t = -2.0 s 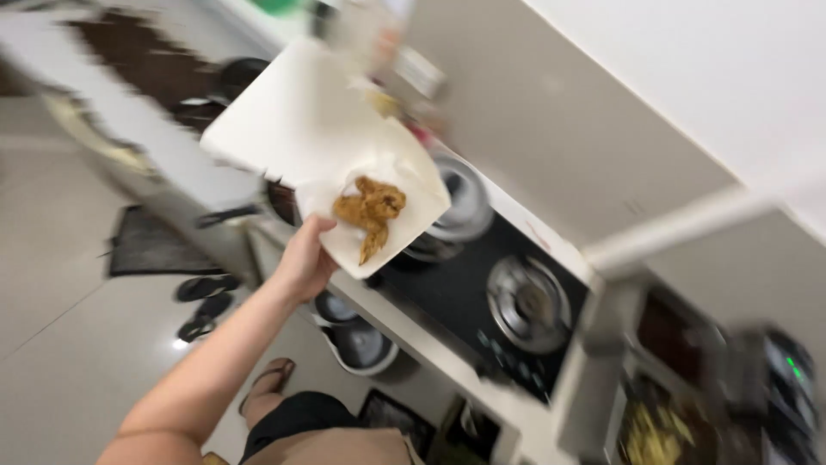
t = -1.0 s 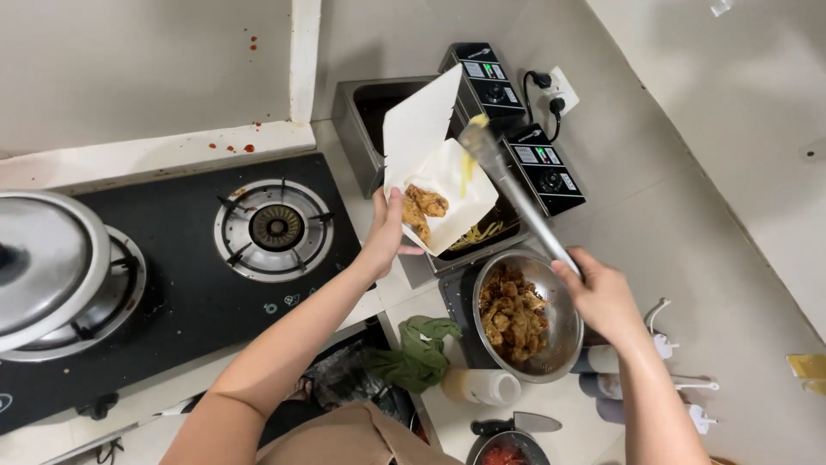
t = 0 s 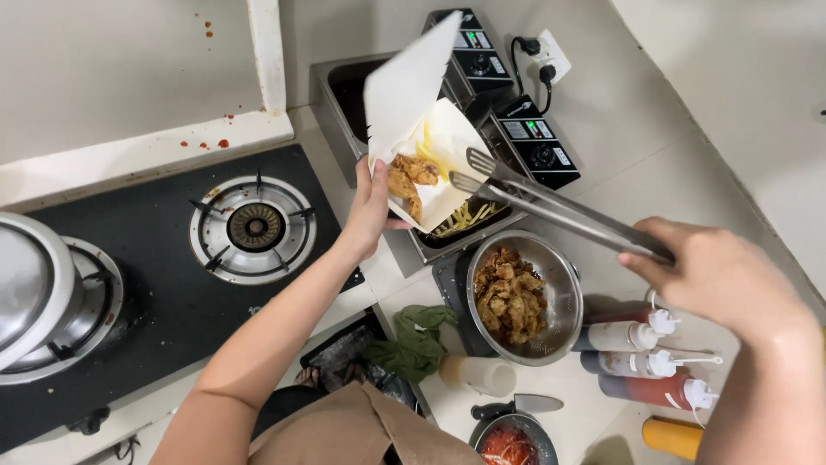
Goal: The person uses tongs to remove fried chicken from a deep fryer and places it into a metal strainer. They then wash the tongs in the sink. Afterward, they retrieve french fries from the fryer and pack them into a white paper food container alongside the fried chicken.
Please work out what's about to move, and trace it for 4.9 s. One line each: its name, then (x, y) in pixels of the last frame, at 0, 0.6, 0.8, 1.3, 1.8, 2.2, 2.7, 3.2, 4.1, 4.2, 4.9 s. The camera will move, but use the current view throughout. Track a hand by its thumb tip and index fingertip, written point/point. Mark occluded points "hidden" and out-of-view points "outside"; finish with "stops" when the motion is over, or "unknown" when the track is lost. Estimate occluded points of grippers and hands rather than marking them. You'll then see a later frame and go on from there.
white paper food container: (422, 149) (375, 141) (385, 151) (404, 157) (410, 155) (411, 152) (422, 138) (423, 133) (427, 129) (427, 128) (376, 123)
metal tongs: (555, 211) (505, 208) (483, 213) (499, 216) (499, 212) (506, 215) (573, 161) (545, 156) (520, 181) (529, 177) (484, 174)
left hand: (381, 161)/(371, 152) (336, 161)/(343, 157) (347, 169)/(352, 165) (358, 172)/(363, 168) (363, 170)/(368, 167) (366, 165)/(369, 165) (386, 148)/(375, 148) (385, 146)/(379, 145) (389, 142)/(382, 139) (387, 144)/(381, 138) (336, 144)/(338, 142)
right hand: (624, 258)/(633, 246) (523, 239)/(542, 243) (507, 240)/(518, 242) (541, 228)/(546, 239) (528, 227)/(535, 228) (541, 229)/(547, 236) (616, 189)/(636, 213) (604, 190)/(620, 198) (578, 207)/(602, 209) (591, 205)/(608, 207) (517, 185)/(516, 166)

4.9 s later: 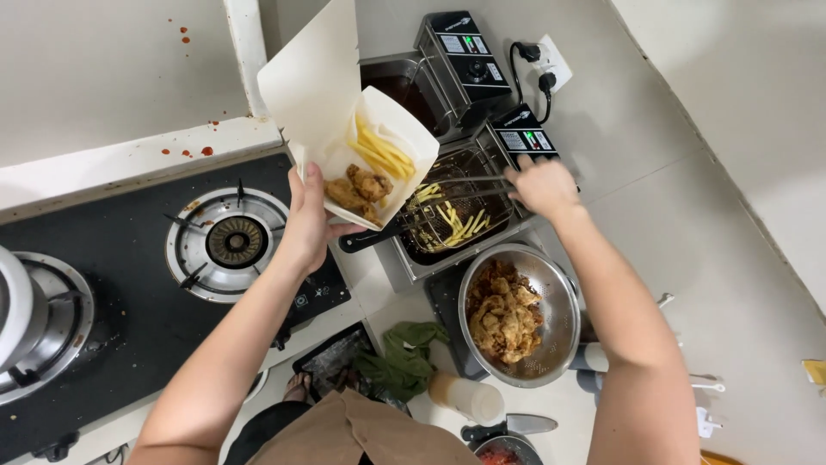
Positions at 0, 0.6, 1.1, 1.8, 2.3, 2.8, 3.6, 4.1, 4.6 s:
white paper food container: (355, 139) (342, 150) (344, 155) (355, 159) (354, 157) (354, 157) (353, 162) (371, 157) (367, 160)
metal tongs: (478, 186) (456, 167) (437, 182) (446, 185) (446, 186) (446, 188) (445, 191) (475, 193) (479, 195)
left hand: (309, 163)/(317, 158) (290, 179)/(305, 172) (297, 179)/(311, 173) (303, 182)/(319, 174) (302, 181)/(320, 175) (304, 183)/(319, 176) (303, 185)/(321, 179) (321, 178)/(334, 172) (316, 181)/(332, 175)
right hand: (512, 198)/(511, 178) (492, 150)/(494, 149) (464, 155)/(465, 152) (469, 160)/(472, 157) (467, 152)/(470, 151) (468, 155)/(472, 155) (470, 162)/(476, 166) (519, 175)/(520, 178) (521, 204)/(511, 195)

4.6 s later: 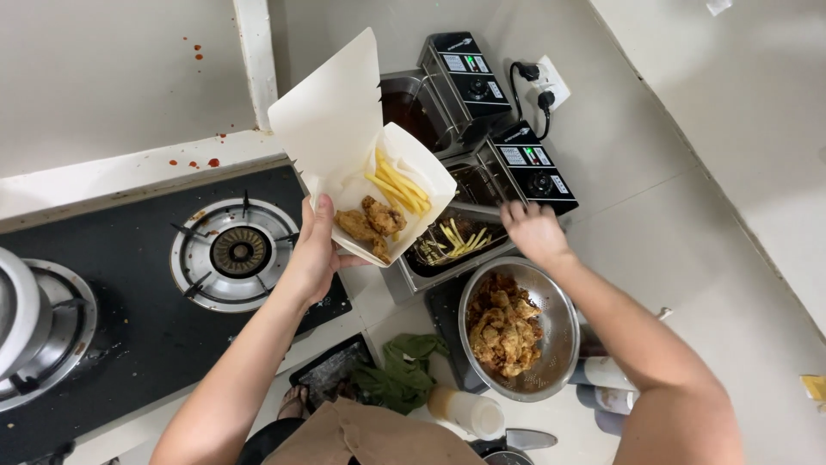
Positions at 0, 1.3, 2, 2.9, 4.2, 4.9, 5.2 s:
white paper food container: (370, 174) (376, 170) (415, 159) (375, 160) (394, 152) (359, 154) (366, 154)
metal tongs: (478, 211) (486, 220) (520, 203) (490, 230) (574, 150) (499, 211) (516, 227)
left hand: (321, 193)/(335, 188) (333, 191)/(341, 187) (379, 176)/(374, 168) (332, 184)/(335, 179) (357, 170)/(364, 171) (311, 175)/(322, 172) (321, 173)/(330, 169)
right hand: (519, 220)/(508, 211) (527, 256)/(526, 265) (571, 241)/(587, 240) (519, 243)/(529, 236) (625, 184)/(636, 195) (535, 215)/(536, 214) (541, 241)/(550, 231)

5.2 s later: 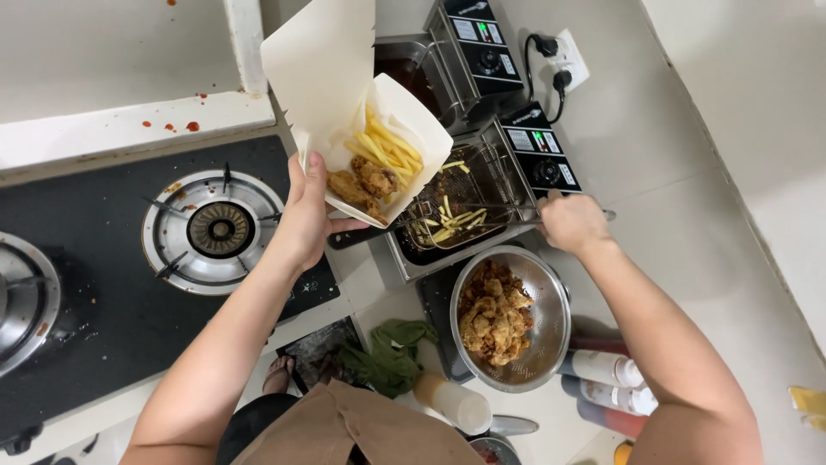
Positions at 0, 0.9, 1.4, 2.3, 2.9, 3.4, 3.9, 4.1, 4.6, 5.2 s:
white paper food container: (364, 132) (385, 146) (394, 159) (433, 180) (387, 156) (386, 168) (398, 175) (406, 181) (387, 163) (382, 176)
metal tongs: (519, 213) (494, 229) (534, 228) (539, 227) (506, 241) (478, 256) (519, 264) (499, 265) (528, 272) (495, 230)
left hand: (311, 153)/(322, 145) (335, 165)/(343, 159) (343, 178)/(347, 174) (388, 192)/(385, 185) (342, 182)/(338, 172) (339, 194)/(341, 182) (349, 196)/(352, 188) (368, 197)/(366, 189) (343, 186)/(345, 178) (336, 200)/(340, 189)
right hand: (544, 230)/(554, 220) (533, 250)/(535, 260) (565, 261)/(571, 268) (590, 278)/(611, 277) (517, 262)/(518, 278) (481, 270)/(477, 280) (539, 315)/(530, 311) (530, 332)/(526, 326) (538, 304)/(551, 291) (515, 260)/(523, 256)

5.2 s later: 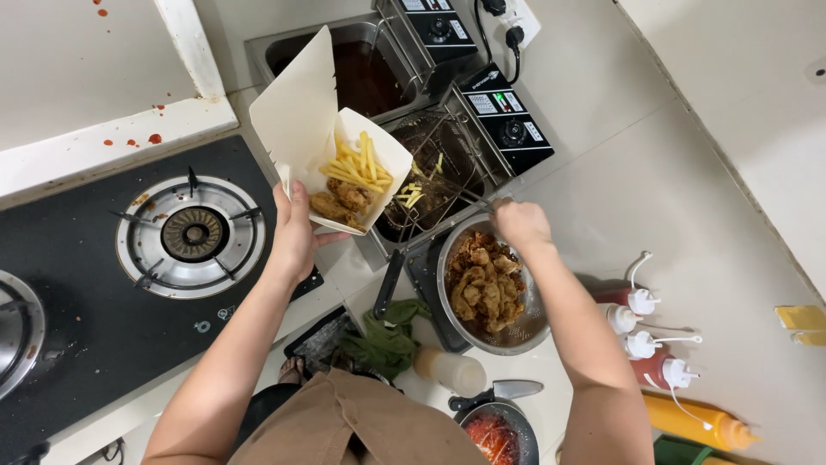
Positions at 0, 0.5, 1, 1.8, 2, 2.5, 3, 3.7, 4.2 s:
white paper food container: (336, 152) (344, 155) (378, 168) (324, 145) (323, 150) (325, 155) (327, 160) (365, 166) (385, 171)
metal tongs: (471, 198) (477, 208) (483, 211) (470, 191) (463, 192) (462, 208) (458, 211) (498, 201) (585, 197)
left hand: (291, 181)/(298, 173) (302, 183)/(307, 175) (335, 183)/(335, 173) (277, 181)/(286, 174) (277, 187)/(286, 179) (281, 189)/(291, 181) (283, 195)/(294, 186) (326, 187)/(324, 178) (341, 194)/(349, 190)
right hand: (494, 224)/(502, 219) (504, 238)/(507, 236) (542, 239)/(534, 226) (511, 201)/(496, 191) (514, 199)/(497, 188) (504, 228)/(501, 216) (500, 232)/(494, 222) (552, 235)/(551, 230) (630, 256)/(633, 265)

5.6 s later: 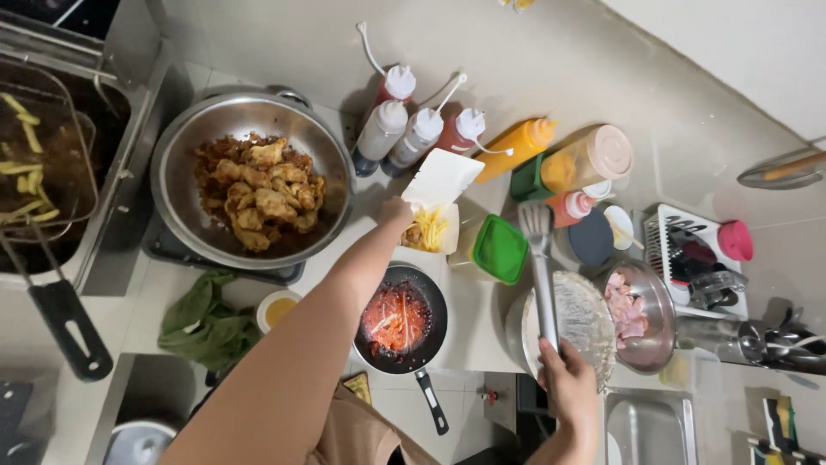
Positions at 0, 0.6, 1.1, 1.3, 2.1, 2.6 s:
metal tongs: (543, 291) (448, 276) (461, 275) (467, 270) (468, 207) (455, 238)
wire fryer basket with black handle: (32, 149) (3, 149) (15, 147) (17, 147) (380, 144) (409, 163)
left hand: (407, 201)/(400, 209) (70, 306)/(40, 340) (114, 299)/(120, 301) (95, 287)/(110, 299) (365, 288)/(358, 307) (390, 302)/(382, 314)
right hand: (545, 340)/(540, 359) (455, 300)/(456, 316) (468, 302)/(468, 315) (473, 300)/(483, 311) (489, 268)/(504, 270) (476, 289)/(482, 291)

